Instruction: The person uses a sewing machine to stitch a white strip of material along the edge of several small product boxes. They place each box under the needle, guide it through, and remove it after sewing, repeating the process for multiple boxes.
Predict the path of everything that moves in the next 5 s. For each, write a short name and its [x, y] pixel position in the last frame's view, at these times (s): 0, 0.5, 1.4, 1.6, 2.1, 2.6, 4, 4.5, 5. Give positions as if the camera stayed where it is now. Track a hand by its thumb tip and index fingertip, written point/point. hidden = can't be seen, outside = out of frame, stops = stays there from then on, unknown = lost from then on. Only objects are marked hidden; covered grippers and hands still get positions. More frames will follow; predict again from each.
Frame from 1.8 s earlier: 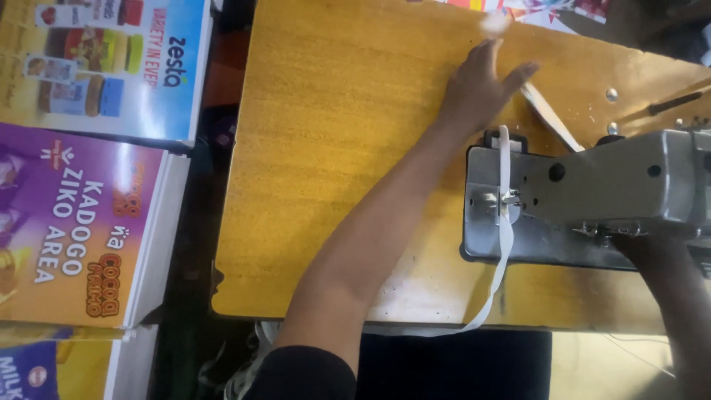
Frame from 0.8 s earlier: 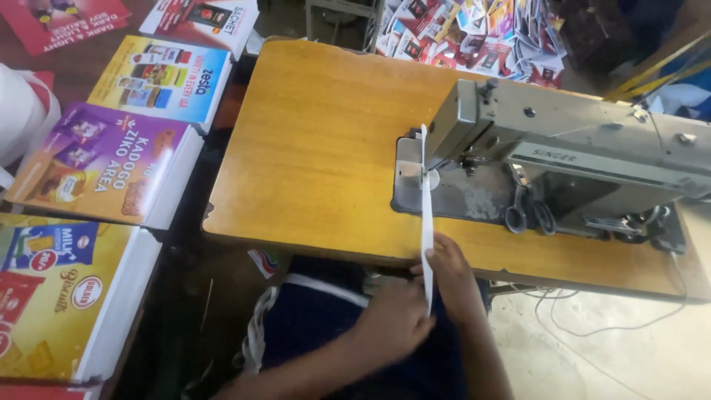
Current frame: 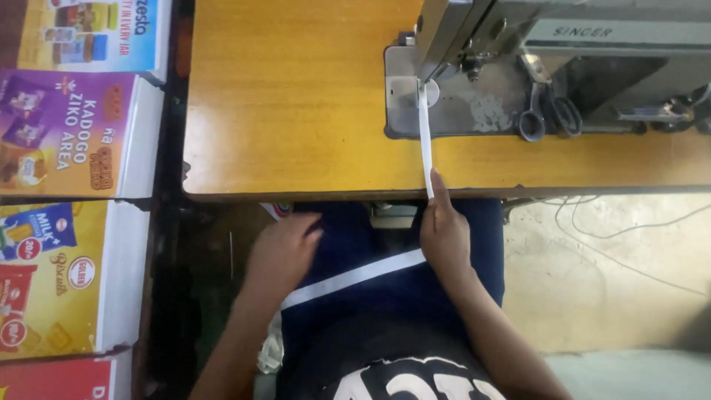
long white fabric strip: [430, 189] [425, 168] [425, 179] [424, 173] [425, 163] [425, 149] [449, 177] [463, 177] [453, 177]
left hand: [319, 238]/[316, 225] [435, 145]/[433, 111] [434, 181]/[426, 156] [435, 175]/[426, 150] [421, 164]/[425, 157] [414, 132]/[422, 136] unknown
right hand: [431, 207]/[433, 172] [428, 211]/[425, 174] [430, 221]/[425, 192] [430, 214]/[425, 187] [425, 188]/[421, 164] [428, 159]/[421, 139] [432, 212]/[443, 187] [436, 210]/[450, 191] [437, 217]/[451, 192]

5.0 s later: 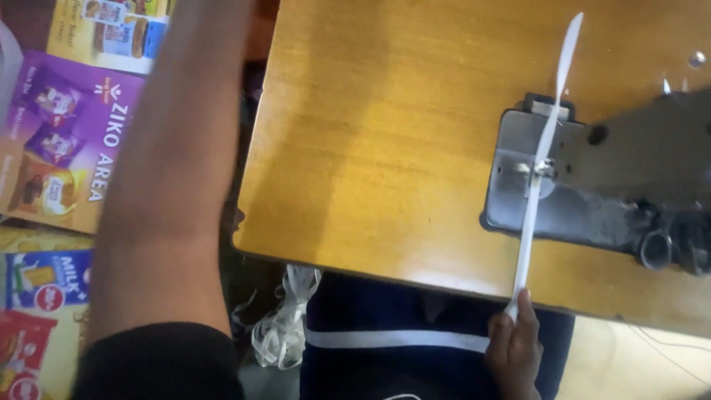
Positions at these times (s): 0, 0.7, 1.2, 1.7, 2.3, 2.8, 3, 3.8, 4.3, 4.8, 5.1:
long white fabric strip: [524, 256] [533, 314] [517, 320] [519, 303] [521, 293] [522, 282] [523, 275] [526, 273] [521, 282] [518, 294] [521, 275]
red and white tomato sachet card: hidden [547, 379] [529, 330] [527, 325] [533, 323] [530, 282] [534, 272] [534, 262] [526, 263] [521, 251] [533, 245]
left hand: [355, 2]/[357, 11] [534, 348]/[525, 329] [510, 310]/[512, 282] [509, 285]/[535, 265] [528, 303]/[526, 266] [520, 273]/[529, 239] [520, 264]/[529, 235] [511, 257]/[537, 247] [506, 256]/[527, 253] [487, 276]/[513, 279] [490, 256]/[520, 258]
right hand: [507, 320]/[530, 292] [530, 348]/[534, 304] [514, 339]/[526, 302] [507, 353]/[520, 315] [511, 354]/[516, 315] [519, 333]/[526, 293] [525, 323]/[526, 285] [524, 320]/[530, 284] [517, 326]/[522, 290] [517, 342]/[520, 302] [523, 321]/[524, 283]

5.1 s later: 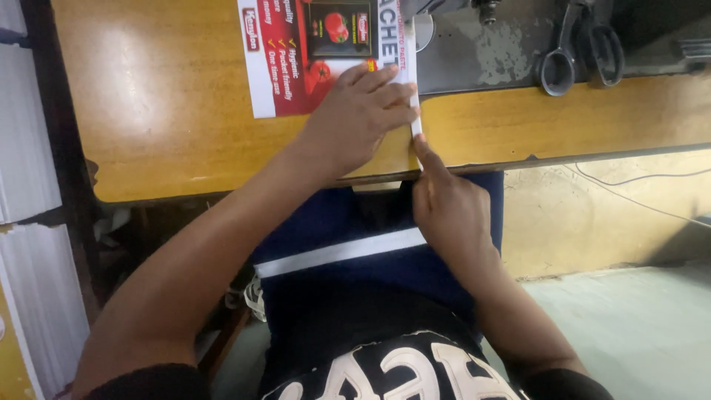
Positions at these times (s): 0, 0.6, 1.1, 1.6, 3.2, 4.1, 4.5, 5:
long white fabric strip: [417, 131] [413, 93] [416, 92] [418, 148] [422, 147] [428, 180] [429, 192] [427, 191]
red and white tomato sachet card: [328, 47] [314, 6] [302, 5] [316, 8] stops
yellow and blue Zesta card: hidden hidden hidden hidden outside [277, 161] [341, 172] [341, 145]
left hand: [384, 122]/[415, 115] [383, 63]/[405, 58] [386, 51]/[408, 44] [396, 108]/[415, 101] [40, 7]/outside [360, 180]/[362, 181] [432, 217]/[418, 198] [413, 153]/[403, 133]
right hand: [427, 177]/[420, 138] [421, 120]/[414, 83] [423, 107]/[412, 71] [426, 206]/[423, 164] [426, 211]/[426, 174] [435, 221]/[435, 180] stops

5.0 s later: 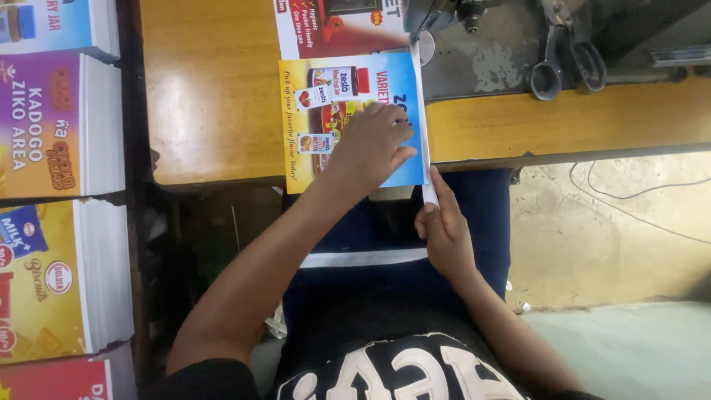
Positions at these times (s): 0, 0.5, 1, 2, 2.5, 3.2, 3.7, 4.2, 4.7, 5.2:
long white fabric strip: [428, 178] [427, 176] [426, 163] [423, 152] [422, 135] [420, 124] [417, 100] [415, 87] [423, 155] [420, 139]
yellow and blue Zesta card: [351, 122] [355, 129] [354, 130] [363, 93] [351, 53] [341, 35] outside outside [324, 39] [324, 39]
left hand: [416, 148]/[408, 132] [423, 151]/[417, 129] [420, 142]/[428, 111] [426, 134]/[418, 103] [423, 111]/[418, 91] [400, 124]/[418, 118] [391, 85]/[411, 76] [393, 73]/[410, 64] [401, 91]/[419, 84] [426, 107]/[414, 89]
right hand: [433, 204]/[433, 169] [433, 207]/[433, 170] [428, 210]/[430, 170] [428, 202]/[427, 163] [426, 173]/[426, 141] [423, 157]/[420, 126] [422, 116]/[417, 88] [419, 96]/[414, 68] [426, 174]/[429, 140] [423, 191]/[424, 152]

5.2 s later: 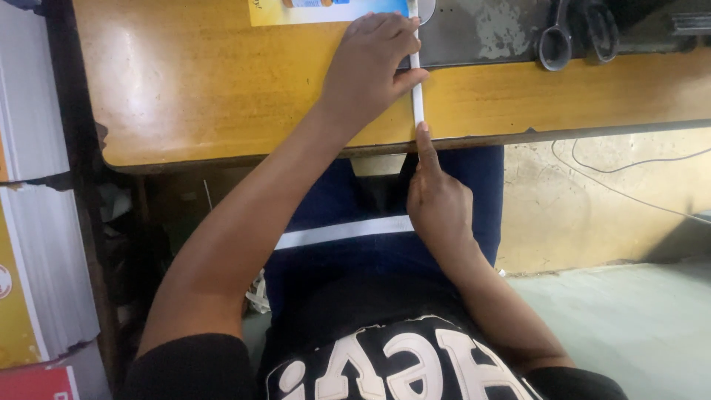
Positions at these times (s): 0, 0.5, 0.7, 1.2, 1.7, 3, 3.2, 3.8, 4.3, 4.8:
long white fabric strip: [419, 113] [421, 127] [420, 127] [421, 117] [423, 121] [428, 154] [426, 155] [431, 154] [427, 153] [424, 155]
purple and orange Kadogo card: hidden hidden hidden hidden outside [196, 54] [314, 95] [342, 121] [340, 91] [338, 88]
left hand: [427, 76]/[414, 55] [428, 128]/[421, 102] [428, 133]/[421, 105] [426, 113]/[421, 87] [425, 108]/[421, 78] [227, 55]/[224, 45] [382, 138]/[370, 119] [422, 149]/[410, 121] [412, 109]/[407, 72] [409, 100]/[408, 67]
right hand: [421, 172]/[423, 129] [423, 186]/[426, 145] [424, 187]/[426, 145] [426, 173]/[426, 133] [424, 169]/[425, 130] [431, 174]/[432, 136] [430, 173]/[431, 134] [432, 174]/[434, 137] [428, 174]/[434, 134] [426, 179]/[432, 137]

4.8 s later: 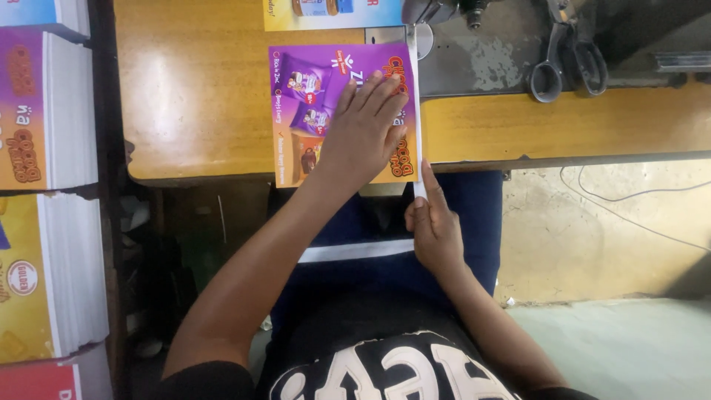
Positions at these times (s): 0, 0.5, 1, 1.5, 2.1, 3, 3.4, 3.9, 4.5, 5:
long white fabric strip: [419, 178] [418, 163] [417, 155] [417, 148] [415, 138] [411, 107] [410, 92] [421, 133] [414, 137] [416, 150]
purple and orange Kadogo card: [342, 114] [341, 114] [340, 112] [340, 104] [338, 89] [335, 50] [331, 36] [332, 39] [332, 52] [332, 52]
left hand: [407, 127]/[405, 97] [402, 123]/[406, 91] [401, 122]/[412, 86] [410, 117]/[412, 91] [405, 148]/[412, 140] [384, 87]/[404, 88] [381, 67]/[403, 66] [394, 87]/[417, 75] [422, 105]/[410, 86] [423, 142]/[415, 111]
right hand: [421, 200]/[426, 162] [418, 204]/[423, 166] [418, 204]/[420, 166] [422, 201]/[420, 160] [418, 182]/[415, 148] [416, 121]/[410, 92] [414, 99]/[410, 74] [420, 142]/[419, 106] [420, 194]/[417, 152] [417, 200]/[419, 164]

